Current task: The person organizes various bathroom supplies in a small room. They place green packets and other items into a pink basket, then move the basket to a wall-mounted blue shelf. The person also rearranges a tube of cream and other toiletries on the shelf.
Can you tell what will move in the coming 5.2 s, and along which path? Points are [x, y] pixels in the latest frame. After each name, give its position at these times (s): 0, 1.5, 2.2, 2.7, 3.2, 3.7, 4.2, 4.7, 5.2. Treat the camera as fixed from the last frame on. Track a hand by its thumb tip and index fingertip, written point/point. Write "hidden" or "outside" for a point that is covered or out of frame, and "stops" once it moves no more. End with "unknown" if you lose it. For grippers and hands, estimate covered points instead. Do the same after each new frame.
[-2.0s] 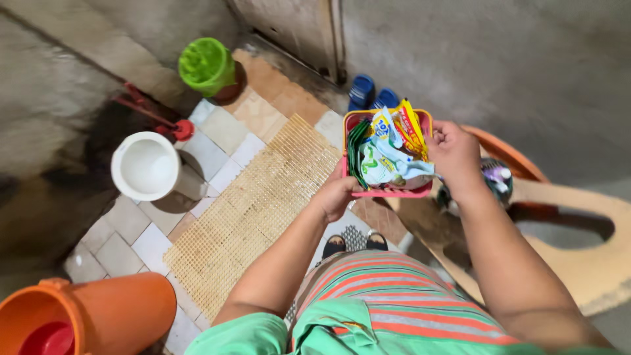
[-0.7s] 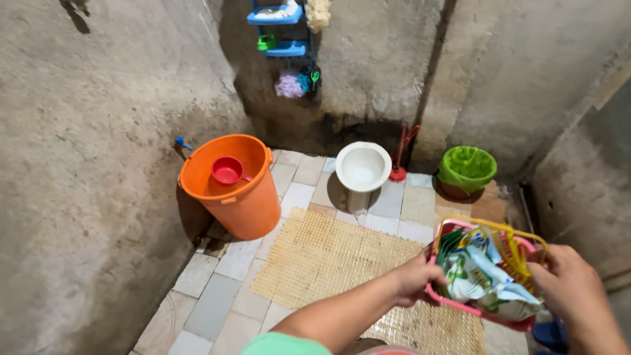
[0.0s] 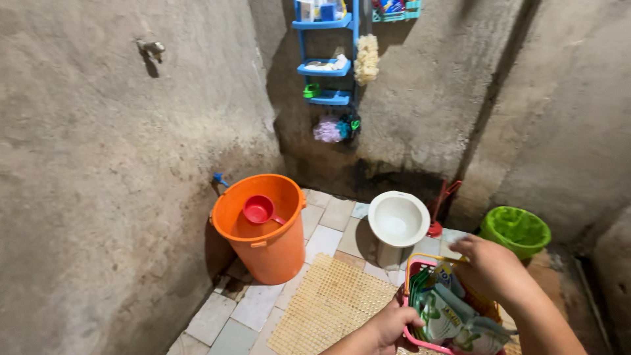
pink basket with yellow handle, filled with sachets: [454, 311] [432, 294] [530, 308] [580, 344] [528, 306] [512, 289] [487, 281] [469, 272] [459, 274]
left hand: [419, 321]/[420, 283] [406, 308]/[405, 307] [494, 313]/[500, 310] [528, 335]/[536, 304] [493, 292]/[476, 256] [484, 331]/[482, 322] [449, 320]/[446, 311] [407, 282]/[408, 278] [396, 266]/[398, 260]
right hand: [457, 267]/[450, 247] [466, 264]/[469, 254] [611, 329]/[591, 313] outside/[612, 323] [565, 294]/[542, 285] [536, 291]/[534, 275] [527, 295]/[530, 270] [513, 286]/[505, 261] [502, 288]/[501, 261]

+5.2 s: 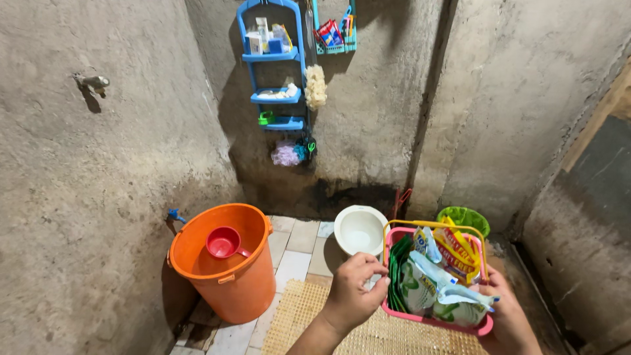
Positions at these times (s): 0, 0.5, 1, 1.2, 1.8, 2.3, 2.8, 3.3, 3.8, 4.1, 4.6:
pink basket with yellow handle, filled with sachets: [437, 279] [443, 283] [474, 295] [485, 301] [542, 323] [557, 344] [541, 326] [523, 317] outside outside outside
left hand: [384, 281]/[385, 275] [394, 267]/[389, 256] [420, 263]/[428, 265] [430, 267]/[437, 270] [462, 298]/[470, 283] [484, 281]/[493, 275] [484, 283]/[485, 265] [488, 276]/[484, 279] outside/[613, 346] outside outside
right hand: [476, 284]/[468, 260] [484, 293]/[478, 266] [513, 285]/[492, 276] [525, 308]/[510, 281] [581, 337]/[563, 295] [612, 348]/[603, 343] [585, 334]/[550, 296] [558, 320]/[545, 302] outside outside outside

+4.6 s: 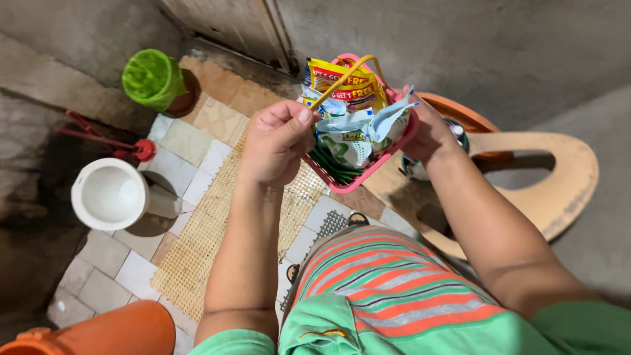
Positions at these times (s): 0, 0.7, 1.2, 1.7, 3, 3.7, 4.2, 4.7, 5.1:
pink basket with yellow handle, filled with sachets: [355, 126] [202, 243] outside outside outside outside outside outside outside
left hand: [304, 113]/[308, 119] [140, 265]/[153, 259] outside outside outside outside outside outside outside
right hand: [408, 85]/[377, 91] [212, 195]/[196, 191] outside outside outside outside outside outside outside

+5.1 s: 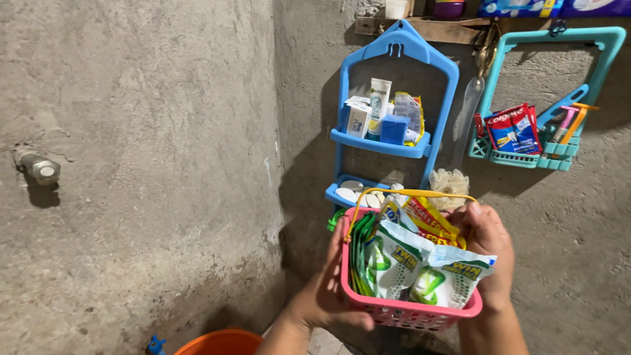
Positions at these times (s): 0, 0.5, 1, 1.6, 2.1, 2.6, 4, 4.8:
pink basket with yellow handle, filled with sachets: [411, 271] [431, 255] [471, 236] [462, 203] [458, 162] [495, 135] [503, 129] [477, 145]
left hand: [369, 335]/[341, 215] [421, 282]/[387, 211] [454, 265]/[428, 214] [444, 214]/[423, 207] [440, 166]/[421, 159] [475, 132]/[457, 130] [484, 129]/[469, 126] [461, 145]/[443, 143]
right hand: [478, 206]/[466, 220] [492, 208]/[489, 222] [536, 198]/[530, 209] [510, 176]/[505, 178] [511, 138]/[504, 137] [550, 109]/[543, 106] [630, 63]/outside [566, 84]/[566, 77]

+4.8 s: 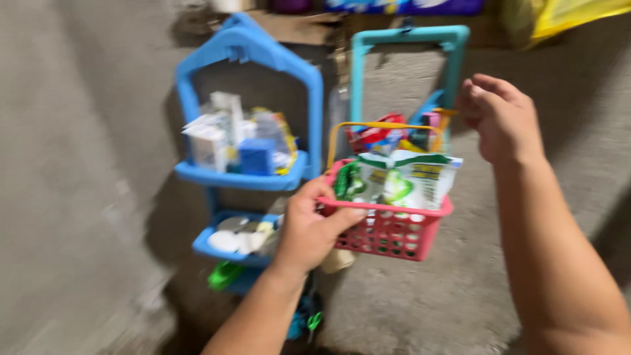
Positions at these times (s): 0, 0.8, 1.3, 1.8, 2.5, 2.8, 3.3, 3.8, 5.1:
pink basket with yellow handle, filled with sachets: [385, 209] [323, 266] [245, 274] [147, 270] [130, 264] [124, 247] [119, 269] [129, 270] [146, 268]
white Garnier cream tube: [229, 123] [229, 123] [229, 123] [229, 123] [229, 123] [229, 123] [228, 137] [232, 132] hidden
left hand: [361, 211]/[334, 211] [296, 292]/[259, 300] [209, 304]/[172, 311] [107, 290]/[78, 292] [92, 278]/[60, 284] [78, 267]/[49, 269] [87, 290]/[56, 291] [101, 288]/[71, 291] [121, 283]/[93, 286]
right hand: [474, 89]/[471, 78] [357, 167]/[353, 166] [296, 179]/[292, 188] [208, 200]/[202, 199] [185, 193]/[181, 188] [195, 165]/[192, 160] [210, 124]/[225, 109] [212, 115]/[213, 104] unknown

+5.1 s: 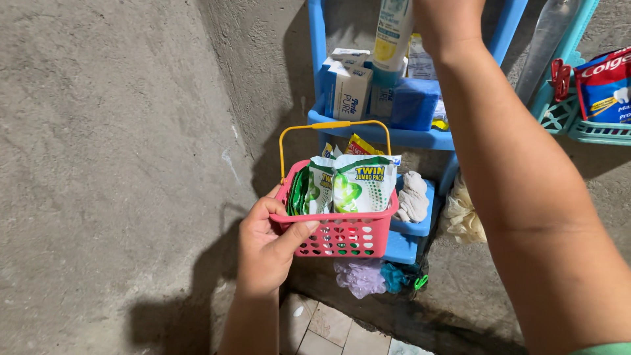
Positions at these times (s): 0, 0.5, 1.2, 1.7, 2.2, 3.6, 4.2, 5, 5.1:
pink basket with yellow handle, filled with sachets: [335, 210] [338, 206] [339, 202] [340, 199] [342, 197] [334, 178] [330, 173] [339, 171] [342, 172]
white Garnier cream tube: hidden hidden [444, 59] [440, 62] [437, 65] [451, 57] [450, 60] [429, 63] [428, 65]
left hand: [313, 222]/[291, 222] [315, 217]/[293, 216] [316, 214]/[294, 212] [317, 208]/[294, 209] [320, 207]/[297, 208] [303, 185]/[279, 184] [297, 180]/[271, 182] [306, 177]/[280, 174] [307, 177]/[281, 175]

